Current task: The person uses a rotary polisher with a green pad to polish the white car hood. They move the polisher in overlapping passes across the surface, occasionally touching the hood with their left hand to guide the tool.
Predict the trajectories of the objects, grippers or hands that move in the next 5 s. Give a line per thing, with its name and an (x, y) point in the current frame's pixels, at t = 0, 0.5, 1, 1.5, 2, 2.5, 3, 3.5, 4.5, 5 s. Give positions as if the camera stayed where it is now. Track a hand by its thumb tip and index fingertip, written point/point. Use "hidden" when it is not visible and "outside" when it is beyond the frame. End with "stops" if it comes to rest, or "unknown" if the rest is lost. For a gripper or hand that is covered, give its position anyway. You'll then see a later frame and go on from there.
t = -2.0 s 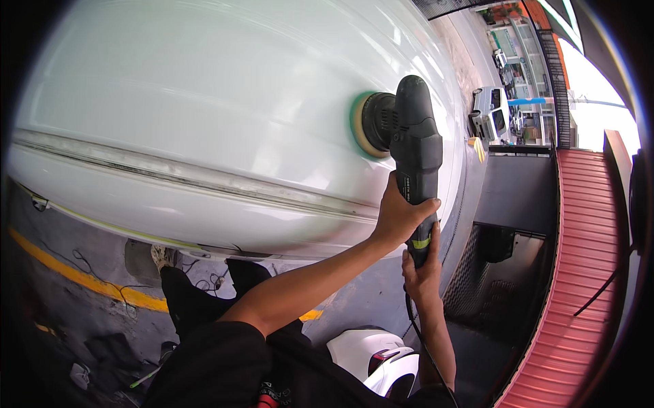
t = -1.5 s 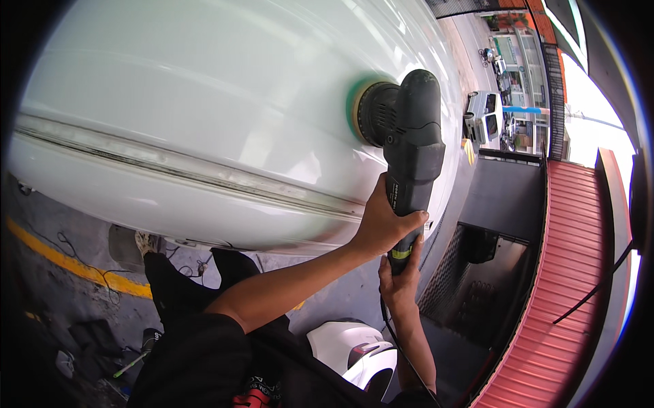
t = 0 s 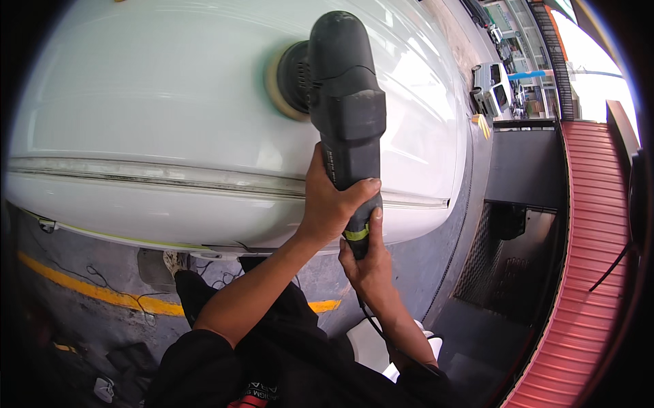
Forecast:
black rotary polisher with green pad: (347, 120) (390, 140) (383, 128) (354, 100) (388, 136) (361, 111) (398, 126) (379, 104) (414, 117) (386, 89)
left hand: (378, 179)/(355, 150) (406, 195)/(389, 168) (396, 190)/(376, 160) (377, 173)/(354, 130) (395, 193)/(378, 162) (382, 181)/(357, 143) (409, 184)/(390, 151) (401, 175)/(376, 138) (452, 166)/(422, 134) (438, 129)/(400, 101)
right hand: (341, 246)/(381, 209) (358, 251)/(402, 221) (342, 246)/(391, 217) (330, 237)/(379, 205) (351, 244)/(396, 218) (335, 244)/(385, 209) (376, 236)/(414, 208) (368, 234)/(412, 198) (440, 208)/(461, 176) (442, 176)/(456, 140)

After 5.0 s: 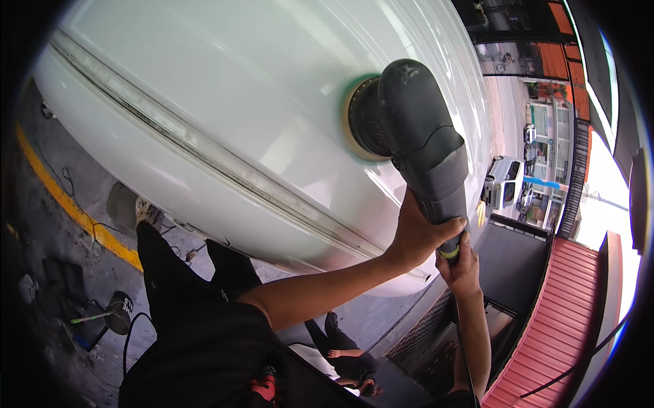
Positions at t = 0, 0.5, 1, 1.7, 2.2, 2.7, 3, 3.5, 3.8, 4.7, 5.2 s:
black rotary polisher with green pad: (427, 158) (416, 141) (434, 167) (422, 228) (235, 180) (396, 286) (429, 298) (433, 295) (408, 246) (457, 245) (451, 231)
left hand: (458, 217)/(436, 176) (459, 210)/(431, 162) (470, 229)/(447, 184) (413, 289)/(400, 254) (232, 256)/(240, 213) (373, 315)/(373, 287) (415, 320)/(411, 303) (413, 317)/(408, 298) (388, 271)/(378, 243) (453, 248)/(440, 238) (440, 240)/(427, 226)
right hand: (437, 257)/(466, 232) (439, 244)/(466, 217) (450, 256)/(475, 236) (353, 327)/(402, 311) (182, 314)/(226, 296) (286, 336)/(345, 339) (360, 336)/(397, 334) (359, 337)/(396, 333) (279, 314)/(355, 316) (411, 278)/(411, 267) (379, 306)/(407, 284)

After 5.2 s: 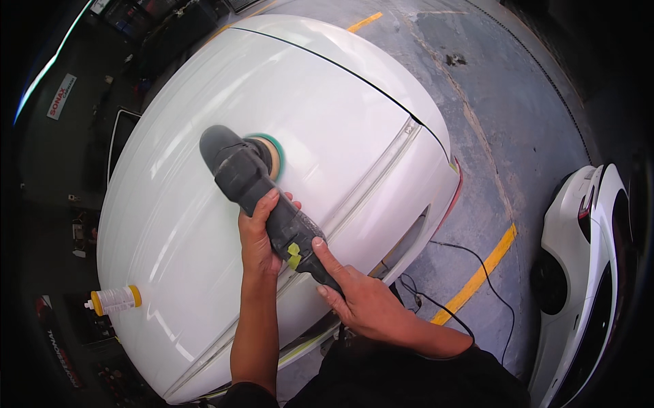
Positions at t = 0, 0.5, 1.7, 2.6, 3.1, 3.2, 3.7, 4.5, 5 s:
black rotary polisher with green pad: (253, 186) (372, 89) (413, 114) (346, 49) (359, 44) (384, 57) (373, 64) (266, 68) (149, 164)
left hand: (272, 190)/(276, 187) (409, 100)/(388, 100) (448, 141)/(417, 126) (376, 44)/(356, 53) (392, 43)/(368, 54) (420, 63)/(390, 70) (409, 68)/(379, 75) (294, 55)/(285, 69) (162, 146)/(168, 145)
right hand: (320, 289)/(323, 236) (428, 195)/(443, 151) (453, 239)/(474, 198) (414, 101)/(417, 69) (438, 96)/(439, 64) (467, 126)/(469, 91) (458, 136)/(459, 98) (327, 111)/(334, 75) (203, 196)/(184, 163)

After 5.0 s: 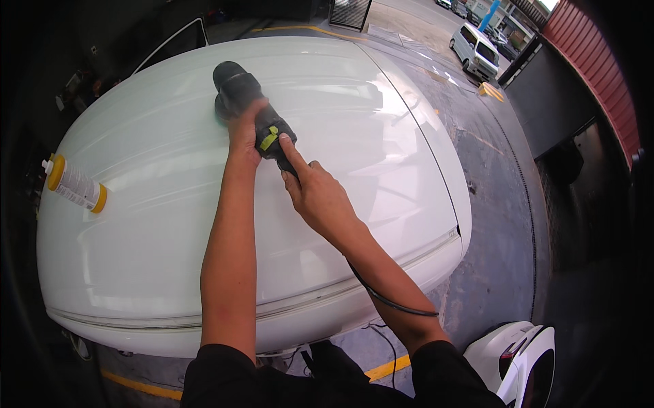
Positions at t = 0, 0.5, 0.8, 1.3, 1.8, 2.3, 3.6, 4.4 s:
black rotary polisher with green pad: (247, 102) (333, 90) (284, 93) (221, 106) (228, 107) (156, 136) (396, 153) (417, 150)
left hand: (266, 97)/(264, 100) (186, 243)/(175, 215) (203, 242)/(196, 216) (297, 231)/(291, 212) (255, 247)/(247, 223) (233, 267)/(227, 239) (208, 264)/(204, 238) (192, 254)/(184, 230)
right hand: (288, 177)/(292, 136) (353, 138)/(368, 108) (308, 147)/(326, 110) (257, 146)/(271, 105) (263, 157)/(277, 117) (197, 192)/(194, 149) (398, 240)/(429, 207) (426, 227)/(448, 200)

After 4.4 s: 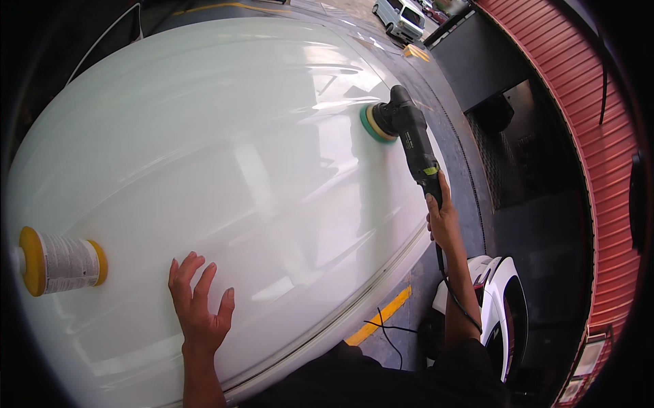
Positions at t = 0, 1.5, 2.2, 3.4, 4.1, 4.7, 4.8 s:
black rotary polisher with green pad: (411, 133) (146, 141) hidden (141, 127) (28, 202) (146, 133) (221, 98)
right hand: (428, 198)/(442, 174) (337, 292)/(294, 197) (141, 388)/(68, 267) (384, 305)/(330, 222) (195, 364)/(127, 257) (369, 294)/(323, 218) (399, 252)/(368, 197)

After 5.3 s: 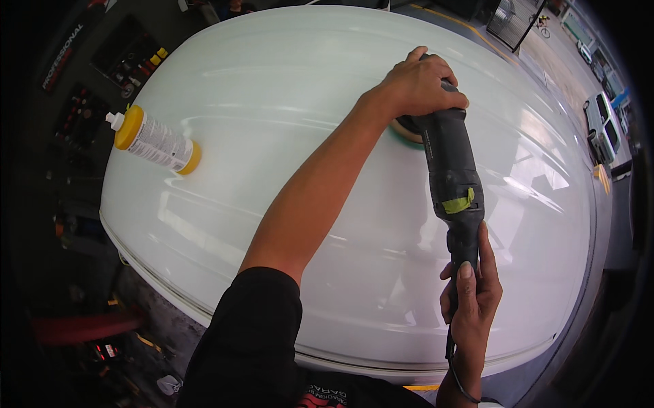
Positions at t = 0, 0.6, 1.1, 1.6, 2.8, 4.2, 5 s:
black rotary polisher with green pad: (447, 148) (245, 95) (259, 94) (351, 106) (260, 91) (281, 109) (547, 208)
left hand: (459, 106)/(448, 90) (244, 50)/(250, 45) (257, 49)/(263, 46) (352, 55)/(355, 51) (258, 48)/(266, 47) (281, 58)/(286, 49) (557, 159)/(548, 149)
right hand: (464, 262)/(478, 226) (257, 166)/(275, 128) (264, 174)/(284, 134) (359, 210)/(371, 166) (260, 172)/(280, 133) (280, 201)/(305, 154) (552, 276)/(552, 252)

